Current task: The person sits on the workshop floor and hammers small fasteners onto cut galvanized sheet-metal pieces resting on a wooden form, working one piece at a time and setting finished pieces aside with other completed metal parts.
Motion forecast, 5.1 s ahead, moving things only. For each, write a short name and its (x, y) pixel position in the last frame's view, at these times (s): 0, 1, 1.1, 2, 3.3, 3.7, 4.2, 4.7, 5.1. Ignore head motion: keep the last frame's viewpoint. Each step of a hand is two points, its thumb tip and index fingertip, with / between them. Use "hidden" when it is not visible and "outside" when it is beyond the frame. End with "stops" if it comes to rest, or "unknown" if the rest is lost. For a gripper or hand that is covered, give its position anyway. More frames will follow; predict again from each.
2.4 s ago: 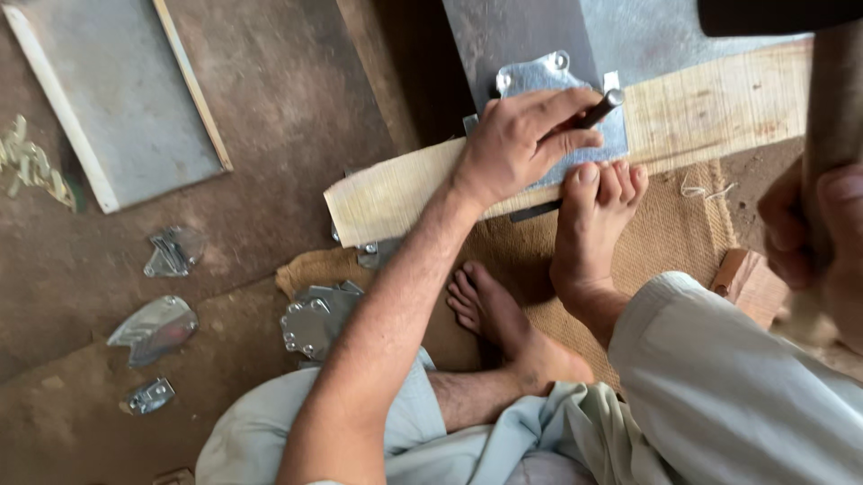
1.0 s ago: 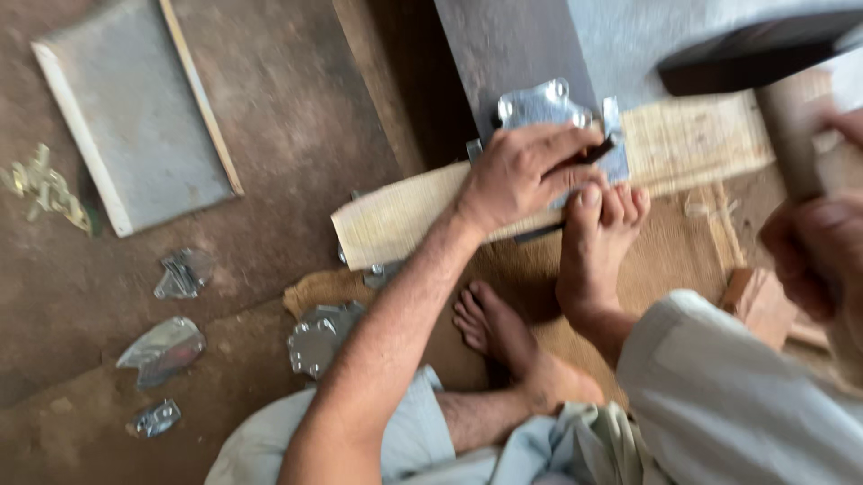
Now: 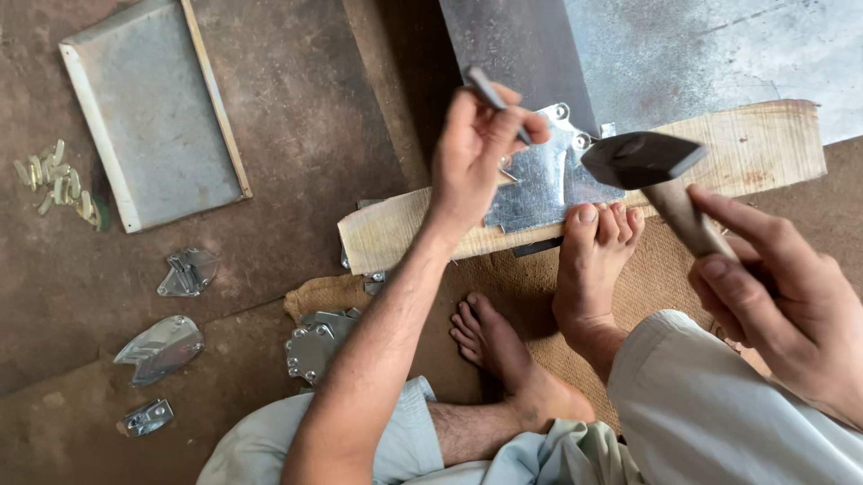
wooden-handled hammer: (663, 189) (587, 203) (597, 196) (813, 72) (687, 113) (597, 121) (690, 126) (679, 122) (642, 141)
steel punch: (495, 101) (507, 129) (511, 128) (529, 125) (540, 130) (533, 135) (546, 141) (548, 146) (547, 151)
left hand: (515, 120)/(519, 112) (527, 149)/(529, 136) (529, 147)/(532, 131) (538, 147)/(536, 127) (544, 151)/(547, 131) (547, 154)/(553, 128) (549, 163)/(551, 139) (556, 170)/(557, 144) (553, 173)/(555, 146)
right hand: (719, 266)/(702, 196) (636, 260)/(623, 208) (647, 262)/(631, 217) (615, 209)/(616, 196) (709, 198)/(706, 113) (681, 205)/(656, 138) (734, 207)/(725, 127) (736, 217)/(720, 138) (705, 237)/(676, 182)

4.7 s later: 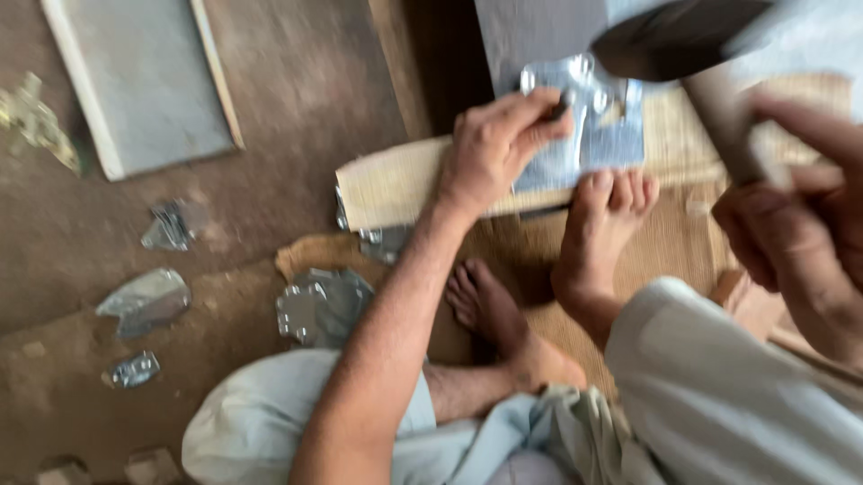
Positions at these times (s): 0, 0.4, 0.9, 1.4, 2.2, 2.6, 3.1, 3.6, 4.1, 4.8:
wooden-handled hammer: (704, 78) (659, 102) (735, 109) (664, 126) (747, 72) (736, 118) (756, 81) (669, 113) (704, 121) (733, 160)
steel punch: (558, 108) (557, 113) (529, 88) (553, 117) (561, 124) (571, 126) (574, 130) (571, 136) (574, 140) (531, 33)
left hand: (564, 134)/(568, 106) (561, 137)/(565, 109) (545, 126)/(550, 112) (555, 142)/(566, 114) (564, 149)/(570, 124) (569, 152)/(574, 126) (574, 156)/(578, 131) (576, 158)/(579, 134) (576, 164)/(576, 138) (560, 51)/(552, 26)
right hand: (751, 181)/(745, 97) (713, 204)/(690, 148) (747, 199)/(768, 88) (703, 219)/(699, 139) (709, 203)/(704, 119) (714, 211)/(702, 127) (726, 199)/(710, 122) (715, 212)/(707, 142) (703, 230)/(688, 160) (753, 253)/(777, 171)

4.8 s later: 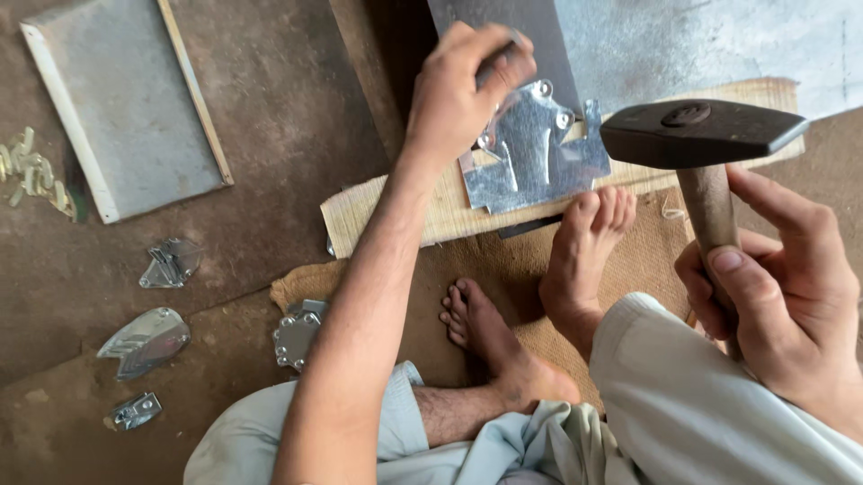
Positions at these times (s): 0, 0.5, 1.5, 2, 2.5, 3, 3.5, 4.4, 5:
wooden-handled hammer: (703, 168) (707, 160) (722, 148) (680, 150) (773, 98) (745, 72) (674, 89) (712, 79) (585, 161)
steel punch: (502, 57) (484, 86) (566, 139) (542, 90) (560, 104) (562, 105) (564, 110) (568, 112) (487, 63)
left hand: (530, 72)/(521, 49) (519, 73)/(502, 71) (563, 159)/(576, 137) (551, 116)/(559, 100) (559, 124)/(569, 102) (562, 127)/(572, 103) (566, 129)/(574, 106) (572, 134)/(578, 108) (501, 75)/(512, 54)
right hand: (731, 258)/(746, 177) (727, 248)/(736, 175) (727, 226)/(734, 147) (712, 231)/(710, 159) (780, 209)/(760, 120) (731, 171)/(738, 85) (723, 176)/(729, 94) (734, 174)/(751, 82) (616, 210)/(609, 160)

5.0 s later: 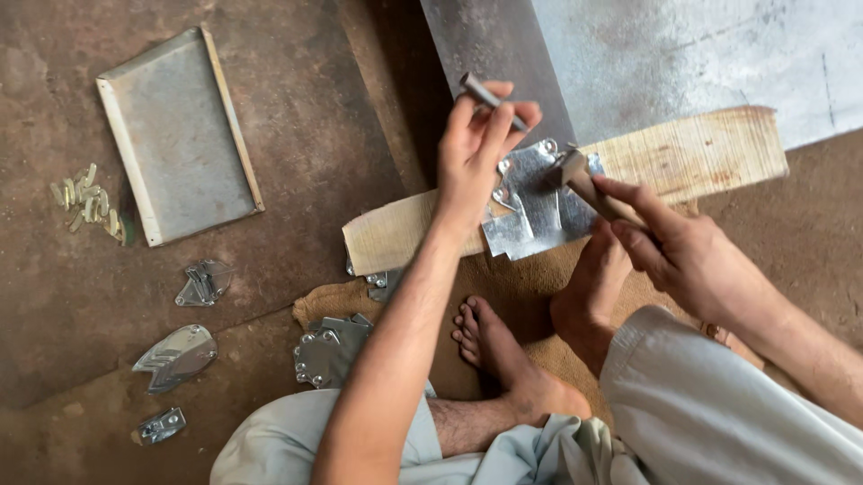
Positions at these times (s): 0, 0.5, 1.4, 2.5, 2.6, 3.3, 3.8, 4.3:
wooden-handled hammer: (585, 186) (593, 169) (601, 113) (572, 135) (599, 108) (602, 180) (604, 190) (770, 136)
steel punch: (491, 101) (513, 141) (520, 144) (522, 153) (523, 149) (524, 143) (538, 144) (556, 144)
notched galvanized plate with fasteners: (539, 202) (539, 202) (539, 202) (539, 202) (539, 202) (550, 229) stops
left hand: (504, 111)/(513, 93) (521, 158)/(527, 138) (527, 163)/(532, 144) (530, 168)/(535, 150) (528, 170)/(533, 150) (534, 175)/(520, 156) (550, 169)/(558, 149) (561, 166)/(566, 148)
right hand: (616, 230)/(608, 184) (636, 234)/(617, 176) (646, 188)/(637, 115) (647, 184)/(633, 124) (649, 175)/(635, 105) (629, 225)/(625, 177) (633, 239)/(624, 193) (755, 250)/(751, 159)

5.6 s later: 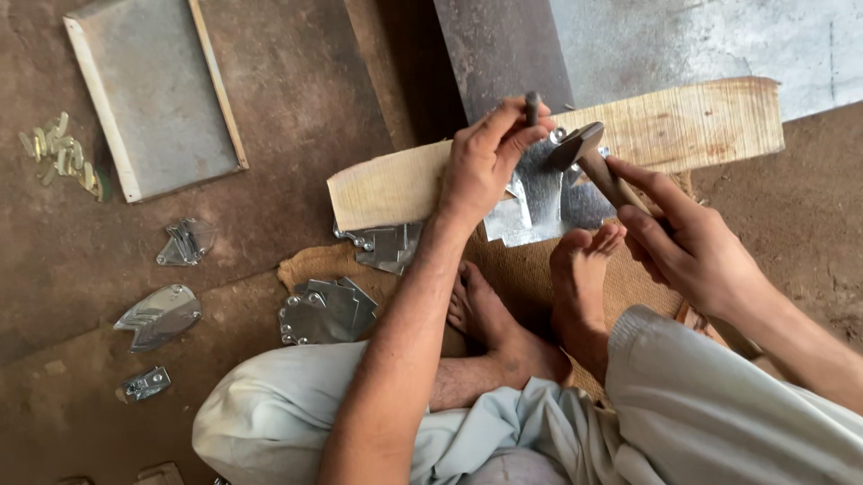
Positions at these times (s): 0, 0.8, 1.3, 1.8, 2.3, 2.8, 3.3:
wooden-handled hammer: (593, 164) (743, 64) (758, 77) (682, 156) (621, 127) (614, 130) (652, 124)
steel punch: (531, 109) (534, 107) (522, 93) (556, 133) stops
left hand: (540, 132)/(547, 113) (538, 131)/(546, 114) (533, 119)/(535, 108) (563, 156)/(573, 134) (561, 154)/(571, 127) (563, 155)/(573, 131) (557, 152)/(563, 134)
right hand: (630, 221)/(622, 169) (718, 166)/(752, 71) (775, 185)/(787, 88) (733, 239)/(718, 159) (677, 222)/(662, 147) (678, 206)/(665, 129) (692, 205)/(685, 124)

